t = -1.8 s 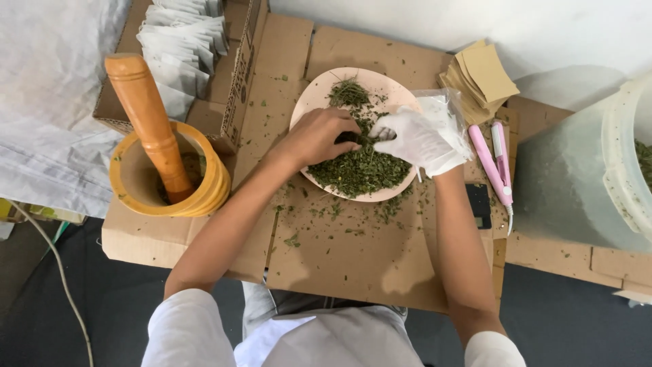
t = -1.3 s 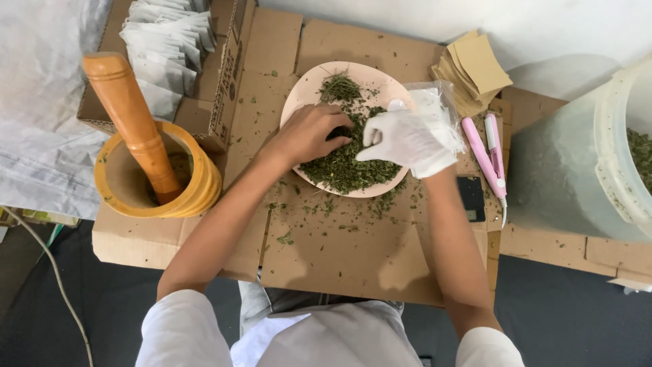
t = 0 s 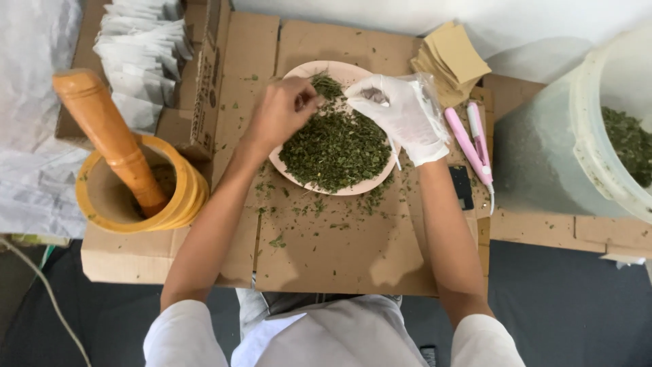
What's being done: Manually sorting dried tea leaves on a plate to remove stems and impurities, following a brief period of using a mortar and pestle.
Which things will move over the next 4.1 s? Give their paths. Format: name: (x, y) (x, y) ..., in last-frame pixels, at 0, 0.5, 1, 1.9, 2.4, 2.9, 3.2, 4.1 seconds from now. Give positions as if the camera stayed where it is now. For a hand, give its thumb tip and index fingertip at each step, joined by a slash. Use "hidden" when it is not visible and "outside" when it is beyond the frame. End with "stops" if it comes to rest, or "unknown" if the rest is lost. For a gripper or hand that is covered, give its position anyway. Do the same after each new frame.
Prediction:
left hand: (317, 104)/(315, 102) (326, 102)/(323, 72) (324, 89)/(320, 71) (327, 139)/(327, 127) (333, 131)/(332, 124) (324, 124)/(324, 128) stops
right hand: (348, 105)/(347, 92) (352, 107)/(349, 100) (357, 105)/(352, 98) (348, 130)/(346, 109) (341, 133)/(337, 110) (351, 126)/(341, 111) (334, 146)/(336, 135) (341, 135)/(340, 130)

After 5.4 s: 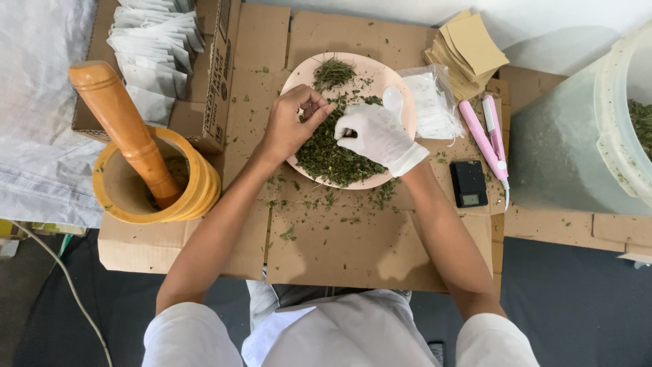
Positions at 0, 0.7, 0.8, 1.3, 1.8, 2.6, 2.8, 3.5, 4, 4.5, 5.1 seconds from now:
pinch of thin tea stems: hidden (343, 124) (343, 122) (338, 115) (326, 104) (328, 104) (329, 104) (344, 121) (336, 113) (331, 106) (334, 107)
left hand: (327, 104)/(326, 108) (344, 127)/(342, 126) (343, 126)/(342, 124) (337, 120)/(335, 121) (324, 106)/(323, 105) (326, 107)/(325, 108) (327, 107)/(325, 109) (342, 123)/(343, 123) (336, 118)/(334, 118) (327, 108)/(326, 110) (331, 113)/(329, 113)
right hand: (338, 143)/(340, 137) (345, 119)/(344, 111) (343, 122)/(342, 114) (343, 103)/(338, 101) (340, 122)/(335, 117) (366, 133)/(367, 121) (360, 139)/(360, 131) (345, 116)/(343, 109) (351, 111)/(347, 106) (348, 129)/(346, 119) (352, 118)/(349, 111)

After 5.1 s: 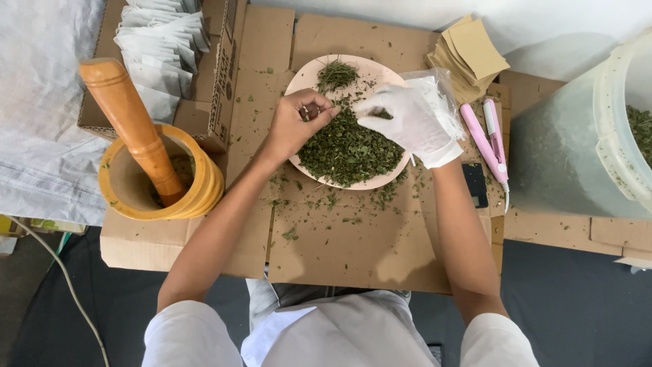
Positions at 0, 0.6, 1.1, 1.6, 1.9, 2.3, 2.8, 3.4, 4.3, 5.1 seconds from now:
pinch of thin tea stems: (337, 108) (336, 110) (330, 104) (326, 99) (321, 94) (321, 92) (322, 93) (322, 92) (341, 106) (336, 104)
left hand: (334, 114)/(332, 113) (336, 110)/(335, 114) (328, 102)/(331, 105) (322, 97)/(323, 101) (319, 92)/(320, 96) (318, 89)/(320, 96) (318, 92)/(319, 98) (318, 91)/(320, 97) (338, 112)/(339, 111) (337, 104)/(336, 104)
right hand: (355, 119)/(353, 112) (331, 115)/(330, 98) (333, 103)/(326, 88) (337, 106)/(332, 98) (321, 129)/(328, 113) (330, 133)/(335, 126) (365, 121)/(347, 116) (335, 136)/(337, 136) (348, 109)/(349, 105) (336, 105)/(338, 105)

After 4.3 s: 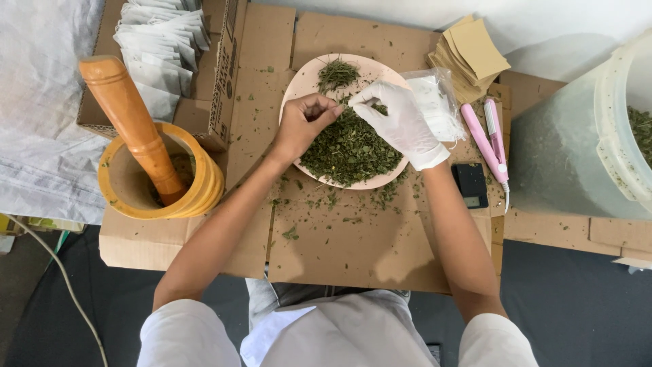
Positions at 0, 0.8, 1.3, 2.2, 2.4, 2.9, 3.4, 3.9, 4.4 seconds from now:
pinch of thin tea stems: (342, 105) (338, 102) (329, 97) (313, 83) (313, 84) (313, 84) (326, 92) (336, 101) (337, 102)
left hand: (339, 111)/(341, 110) (339, 102)/(338, 103) (330, 95)/(329, 98) (309, 83)/(311, 88) (310, 81)/(313, 88) (310, 81)/(312, 87) (326, 93)/(326, 95) (334, 110)/(333, 109) (329, 101)/(330, 103)
right hand: (349, 107)/(350, 104) (337, 104)/(339, 103) (345, 99)/(344, 99) (311, 152)/(304, 142) (326, 136)/(322, 139) (326, 144)/(326, 133) (342, 121)/(337, 116) (348, 109)/(349, 97) (347, 105)/(348, 96)

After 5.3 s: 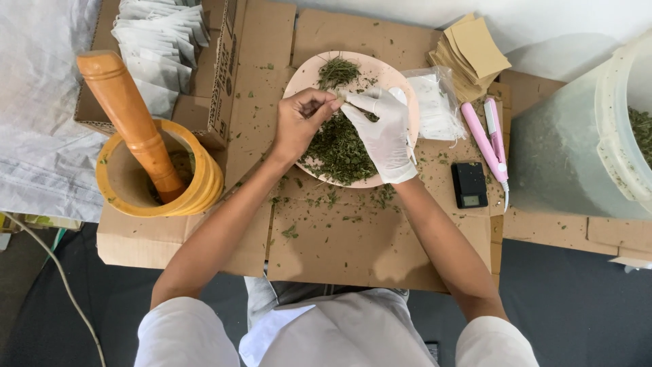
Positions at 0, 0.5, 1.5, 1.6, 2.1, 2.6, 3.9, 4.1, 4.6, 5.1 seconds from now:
pinch of thin tea stems: (339, 99) (338, 101) (315, 82) (317, 82) (317, 84) (322, 88) (323, 92) stops
left hand: (342, 99)/(342, 100) (338, 101)/(338, 104) (313, 88)/(314, 90) (313, 89)/(315, 90) (316, 81)/(315, 91) (321, 85)/(318, 93) (324, 89)/(321, 97) (324, 88)/(321, 96) (323, 87)/(319, 95) (323, 94)/(324, 96)
right hand: (337, 104)/(341, 94) (339, 107)/(341, 99) (352, 137)/(341, 120) (348, 135)/(343, 116) (375, 128)/(368, 120) (372, 126)/(366, 118) (362, 127)/(353, 126) (347, 131)/(342, 130) (347, 136)/(352, 135) (358, 108)/(359, 107)

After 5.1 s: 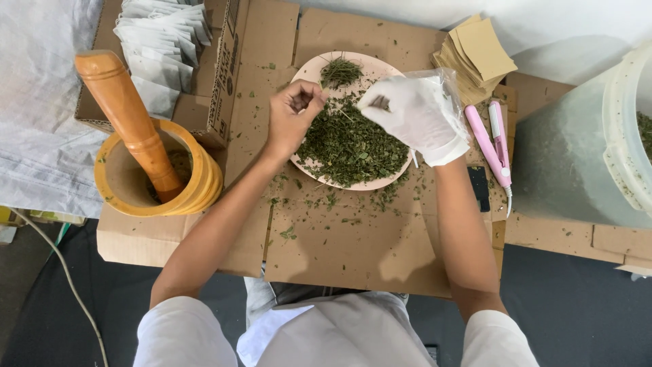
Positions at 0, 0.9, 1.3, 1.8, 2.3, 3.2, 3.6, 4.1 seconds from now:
pinch of thin tea stems: (325, 95) (332, 102) (326, 94) (325, 93) (333, 92) (337, 60) hidden hidden
left hand: (324, 94)/(325, 97) (331, 102)/(331, 104) (324, 96)/(326, 99) (321, 94)/(324, 97) (329, 93)/(329, 90) (295, 78)/(305, 74) (295, 78)/(305, 75) (339, 145)/(343, 119)
right hand: (359, 110)/(360, 109) (334, 99)/(339, 93) (331, 95)/(330, 92) (327, 100)/(330, 95) (336, 96)/(336, 91) (346, 55)/(334, 56) (345, 85)/(342, 80) (357, 131)/(349, 112)

